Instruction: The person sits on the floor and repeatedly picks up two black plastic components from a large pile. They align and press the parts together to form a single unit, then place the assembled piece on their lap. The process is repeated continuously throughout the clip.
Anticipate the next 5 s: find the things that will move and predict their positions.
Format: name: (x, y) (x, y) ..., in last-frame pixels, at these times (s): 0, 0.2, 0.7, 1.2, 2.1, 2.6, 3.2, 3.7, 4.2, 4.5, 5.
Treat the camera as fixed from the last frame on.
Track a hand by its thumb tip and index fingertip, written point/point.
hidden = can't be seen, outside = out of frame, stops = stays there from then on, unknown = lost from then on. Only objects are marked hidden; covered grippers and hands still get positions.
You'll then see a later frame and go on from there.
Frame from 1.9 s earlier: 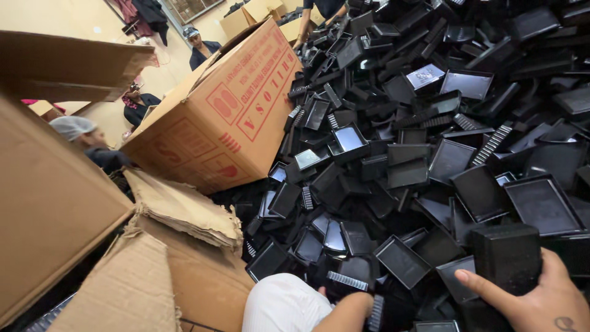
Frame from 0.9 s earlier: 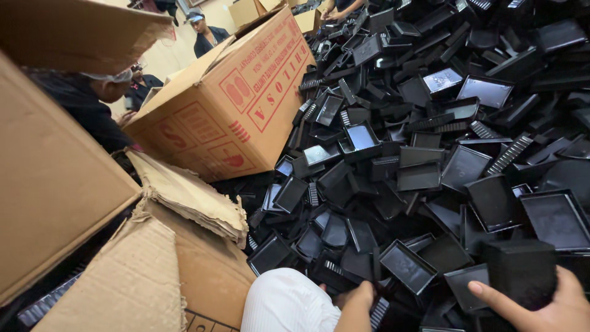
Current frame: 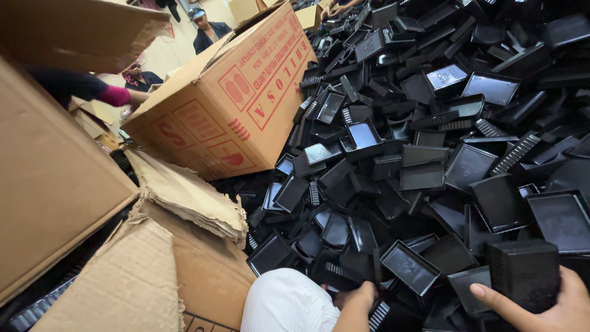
assembled black plastic box: (524, 275) (526, 274) (526, 273) (524, 268) outside outside outside outside outside outside hidden
black ribbed plastic lid: (339, 274) (339, 272) (343, 271) (345, 268) (394, 288) (371, 258) (430, 265) (447, 284) (515, 328) outside outside
black notched plastic tray: hidden hidden hidden hidden (460, 283) (408, 288) (412, 269) (425, 280) (496, 329) outside outside
black ribbed plastic lid: hidden hidden hidden hidden (319, 253) (319, 253) (319, 253) (319, 253) (319, 253) (351, 279) (351, 272)
left hand: (366, 286)/(350, 288) (367, 286)/(351, 287) (368, 289)/(349, 291) (374, 286)/(359, 285) (393, 280)/(384, 277) (354, 246)/(353, 235) (385, 282)/(395, 243) (400, 300)/(400, 248) (384, 270)/(369, 262) (382, 312)/(381, 309) (386, 300)/(373, 281)
right hand: (481, 296)/(505, 274) (481, 296)/(505, 276) (479, 295)/(504, 273) (480, 290)/(539, 264) (476, 277)/(482, 268) (402, 302)/(392, 284) (422, 284)/(422, 265) (413, 322)/(424, 273) outside/(434, 285) (413, 295)/(417, 284) (406, 304)/(406, 288)

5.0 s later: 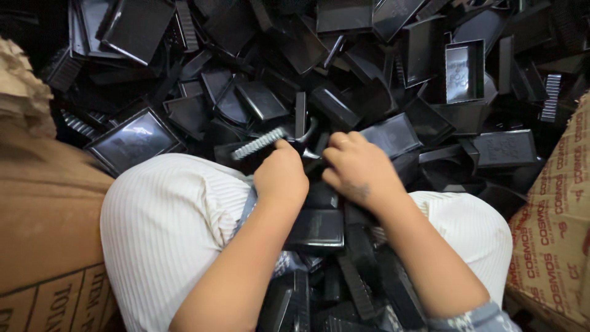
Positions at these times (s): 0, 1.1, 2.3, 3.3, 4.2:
black ribbed plastic lid: (260, 146) (362, 162) (384, 183) (388, 247) (388, 247)
black notched plastic tray: (318, 152) (360, 171) (410, 184) (374, 257) (374, 257)
left hand: (297, 168)/(281, 151) (369, 179)/(375, 149) (393, 233)/(395, 166) (280, 169)/(275, 152) (322, 204)/(287, 160)
right hand: (328, 169)/(327, 154) (338, 224)/(382, 112) (435, 149)/(390, 156) (425, 137)/(414, 120) (432, 121)/(466, 81)

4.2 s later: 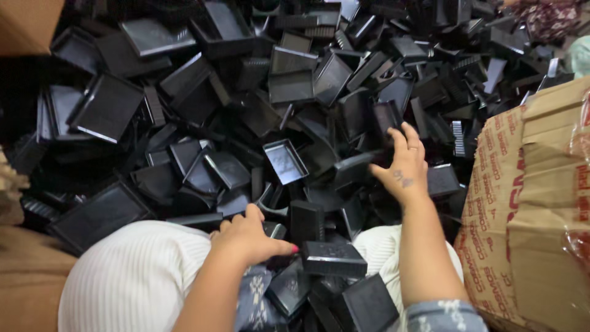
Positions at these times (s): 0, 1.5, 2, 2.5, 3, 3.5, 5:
black ribbed plastic lid: hidden (303, 197) (292, 191) (307, 195) (320, 212) (320, 219) (355, 176)
black ribbed plastic lid: hidden (293, 216) (282, 216) (301, 221) (313, 234) (305, 243) (295, 217)
black notched plastic tray: hidden hidden (332, 186) (323, 192) (336, 202) (339, 215) (358, 184)
left hand: (292, 253)/(256, 214) (290, 197)/(296, 171) (270, 183)/(287, 177) (290, 189)/(295, 185) (310, 201)/(317, 192) (314, 210)/(324, 202) (279, 182)/(286, 182)
right hand: (376, 165)/(394, 133) (325, 179)/(353, 146) (326, 206)/(326, 166) (328, 206)/(315, 169) (342, 231)/(323, 167) (328, 263)/(327, 174) (349, 203)/(393, 140)

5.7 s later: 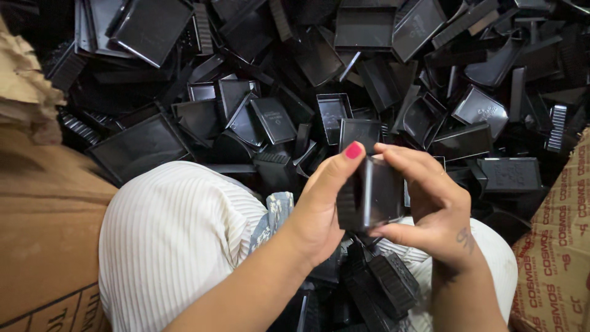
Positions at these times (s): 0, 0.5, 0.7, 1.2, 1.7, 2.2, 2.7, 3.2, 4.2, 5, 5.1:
black ribbed plastic lid: hidden hidden (333, 200) (378, 204) (352, 173) (360, 151) (394, 186) (402, 191) (352, 197) hidden hidden
black notched plastic tray: hidden (427, 181) (427, 181) (408, 187) (393, 192) (421, 172) (416, 185) (424, 187) (356, 201) hidden hidden
left hand: (349, 150)/(380, 163) (385, 225)/(363, 143) (349, 225)/(325, 139) (392, 194)/(380, 171) (348, 151)/(360, 161) (383, 181)/(354, 139) (397, 229)/(386, 153) (416, 235)/(409, 166) (334, 187)/(298, 126) (376, 191)/(359, 161) (385, 194)/(359, 157)
right hand: (373, 234)/(389, 153) (394, 203)/(423, 142) (433, 180)/(464, 153) (392, 200)/(381, 176) (394, 218)/(387, 162) (406, 198)/(418, 142) (407, 230)/(406, 156) (483, 197)/(429, 142) (372, 184)/(392, 149) (393, 193)/(411, 146) (400, 198)/(418, 149)

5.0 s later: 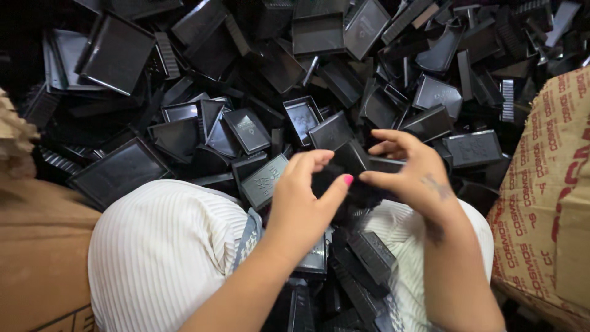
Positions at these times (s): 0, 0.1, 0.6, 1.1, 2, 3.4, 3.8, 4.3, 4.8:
black notched plastic tray: (352, 161) (351, 162) (335, 176) (320, 189) (267, 154) (251, 145) (265, 151) (275, 158) (290, 147)
black ribbed plastic lid: hidden hidden hidden hidden (320, 149) (448, 139) (409, 150) (332, 196) (332, 196)
left hand: (344, 180)/(326, 155) (353, 182)/(326, 151) (311, 158)/(325, 160) (303, 153)/(325, 166) (331, 161)/(293, 121) (276, 130)/(281, 127) (233, 131)/(279, 133) (248, 138)/(278, 136) (276, 142)/(274, 133)
right hand: (364, 180)/(375, 135) (368, 183)/(377, 137) (307, 233)/(304, 171) (378, 135)/(403, 73) (344, 140)/(342, 105) (503, 101)/(437, 97) (460, 104)/(419, 123) (340, 107)/(351, 73) (305, 140)/(310, 121)

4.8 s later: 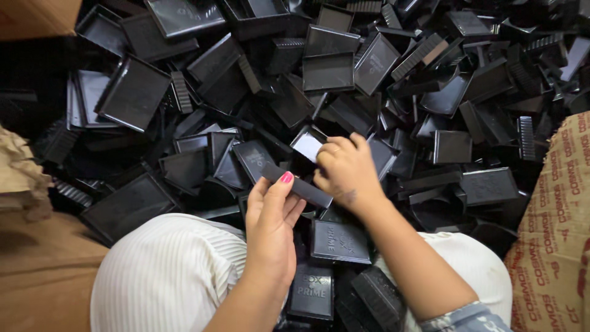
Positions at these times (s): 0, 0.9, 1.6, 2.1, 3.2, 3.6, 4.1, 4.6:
black notched plastic tray: (297, 186) (327, 183) (379, 248) (370, 233) stops
black ribbed plastic lid: (338, 165) (358, 162) (388, 250) (376, 231) stops
black ribbed plastic lid: (254, 160) (254, 160) (254, 160) (254, 160) (290, 138) (329, 164) (331, 134) (344, 134)
black notched plastic tray: hidden (319, 161) (319, 161) (319, 161) (331, 138) (342, 137) (356, 136) (356, 131)
left hand: (283, 182)/(281, 170) (343, 211)/(327, 158) (379, 242)/(374, 221) (296, 176)/(290, 162) (262, 83)/(286, 104) (304, 117)/(332, 125) (338, 132)/(328, 105) (368, 154)/(347, 102)
right hand: (313, 173)/(318, 156) (366, 201)/(347, 155) (395, 207)/(364, 212) (336, 177)/(330, 146) (335, 168)/(341, 157) (348, 165)/(358, 126) (347, 188)/(349, 142) (351, 194)/(351, 150)

